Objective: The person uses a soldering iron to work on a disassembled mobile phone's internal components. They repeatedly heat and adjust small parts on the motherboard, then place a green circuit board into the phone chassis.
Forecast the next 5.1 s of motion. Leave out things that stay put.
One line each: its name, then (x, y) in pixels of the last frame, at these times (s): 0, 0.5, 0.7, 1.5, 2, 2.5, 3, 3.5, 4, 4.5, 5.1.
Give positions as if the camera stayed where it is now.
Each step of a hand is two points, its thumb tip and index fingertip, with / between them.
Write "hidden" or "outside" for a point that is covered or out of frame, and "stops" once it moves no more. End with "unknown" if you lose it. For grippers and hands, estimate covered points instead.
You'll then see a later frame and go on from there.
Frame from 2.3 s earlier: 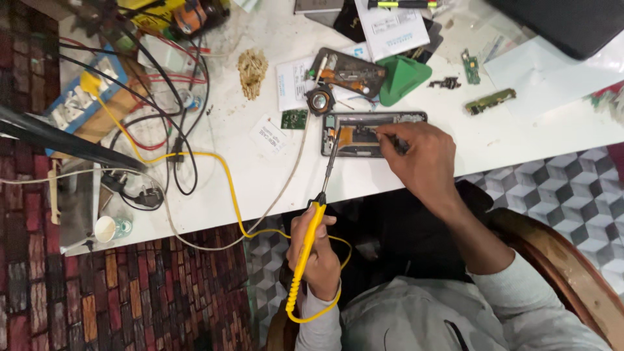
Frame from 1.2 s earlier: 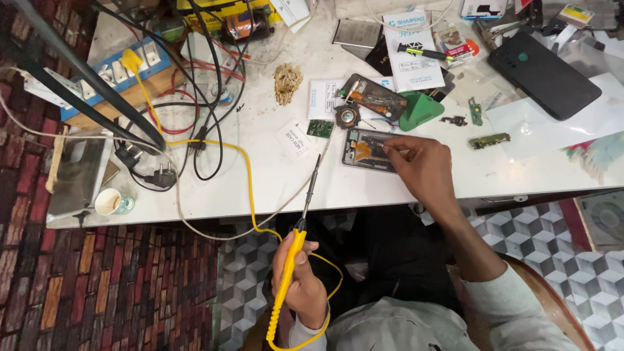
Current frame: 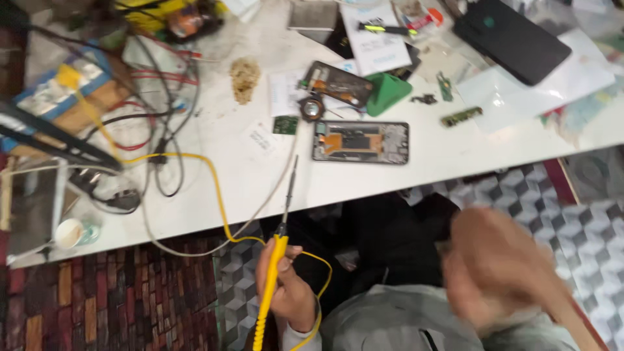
yellow soldering iron: (280, 247) (281, 252) (282, 250) (262, 254) (265, 243) (263, 241) (264, 242) (263, 246) (264, 250) (266, 253) (270, 251)
small square green circuit board: (285, 125) (285, 125) (285, 125) (285, 125) (285, 125) (285, 125) (292, 113) (321, 133) (416, 184) (412, 180) (393, 135)
left hand: (282, 258)/(271, 241) (285, 264)/(270, 247) (286, 261)/(271, 245) (265, 264)/(251, 249) (265, 254)/(258, 239) (267, 251)/(260, 236) (267, 253)/(260, 235) (264, 258)/(256, 241) (266, 267)/(254, 248) (266, 266)/(256, 249) (271, 264)/(260, 248)
right hand: (434, 212)/(438, 208) (478, 304)/(477, 296) (483, 302)/(479, 293) (459, 268)/(450, 261) (333, 133)/(331, 112) (314, 122)/(320, 99) (317, 122)/(324, 102) (340, 148)/(344, 130) (436, 199)/(395, 209) (419, 202)/(412, 181) (406, 152)/(399, 131)

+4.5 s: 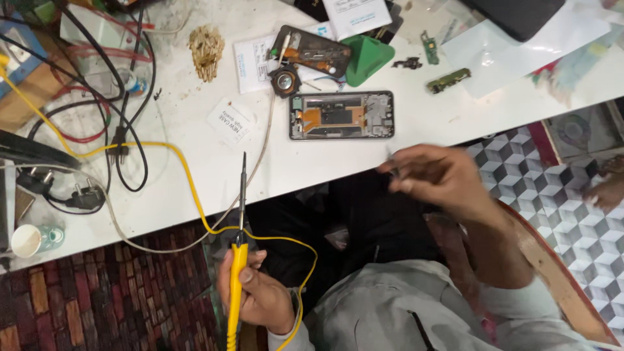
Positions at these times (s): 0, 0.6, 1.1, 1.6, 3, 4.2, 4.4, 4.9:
yellow soldering iron: (239, 254) (244, 252) (242, 252) (240, 252) (240, 255) (203, 148) (195, 142) (191, 148)
small square green circuit board: (392, 166) (369, 115) (350, 121) (352, 132) (350, 129) (348, 135) stops
left hand: (240, 270)/(229, 250) (245, 267)/(233, 249) (245, 268)/(232, 249) (242, 269)/(230, 250) (242, 272)/(229, 252) (207, 155)/(193, 140) (200, 148)/(184, 136) (195, 152)/(182, 145)
right hand: (401, 188)/(392, 164) (385, 133)/(376, 110) (377, 143)/(345, 115) (373, 133)/(363, 106) (367, 141)/(366, 109) (420, 118)/(420, 114) (425, 129)/(420, 126) (434, 160)/(429, 167)

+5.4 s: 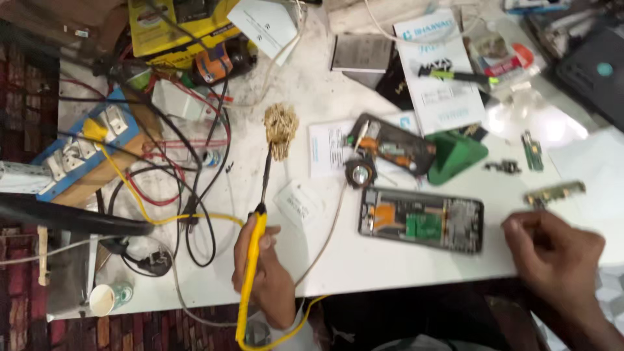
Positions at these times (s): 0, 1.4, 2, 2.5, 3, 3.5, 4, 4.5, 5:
yellow soldering iron: (258, 223) (257, 220) (260, 217) (258, 217) (259, 216) (256, 221) (245, 232) outside outside
small square green circuit board: (423, 226) (423, 226) (423, 226) (423, 226) (423, 226) (423, 226) (423, 226) (423, 226) (417, 242)
left hand: (262, 237)/(252, 222) (262, 230)/(251, 211) (263, 227)/(255, 209) (260, 226)/(253, 207) (263, 228)/(255, 208) (259, 231)/(251, 210) (248, 239)/(238, 217) outside outside
right hand: (512, 227)/(516, 225) (508, 234)/(506, 234) (499, 252)/(498, 249) (496, 247)/(496, 247) (479, 243)/(482, 236) (460, 253)/(466, 234) (460, 252)/(466, 231) (437, 261)/(435, 223) (431, 262)/(429, 228)

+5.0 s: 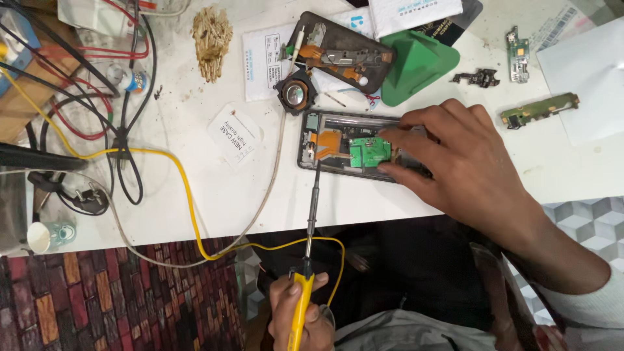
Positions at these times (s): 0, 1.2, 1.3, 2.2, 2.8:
yellow soldering iron: (304, 284) (326, 274) (328, 271) (328, 271) (330, 260)
small square green circuit board: (371, 152) (376, 143) stops
left hand: (311, 302)/(294, 278) (332, 293)/(322, 271) (334, 290)/(324, 267) (334, 290)/(326, 266) (336, 275)/(327, 254)
right hand: (386, 176)/(387, 136) (390, 162)/(398, 129) stops

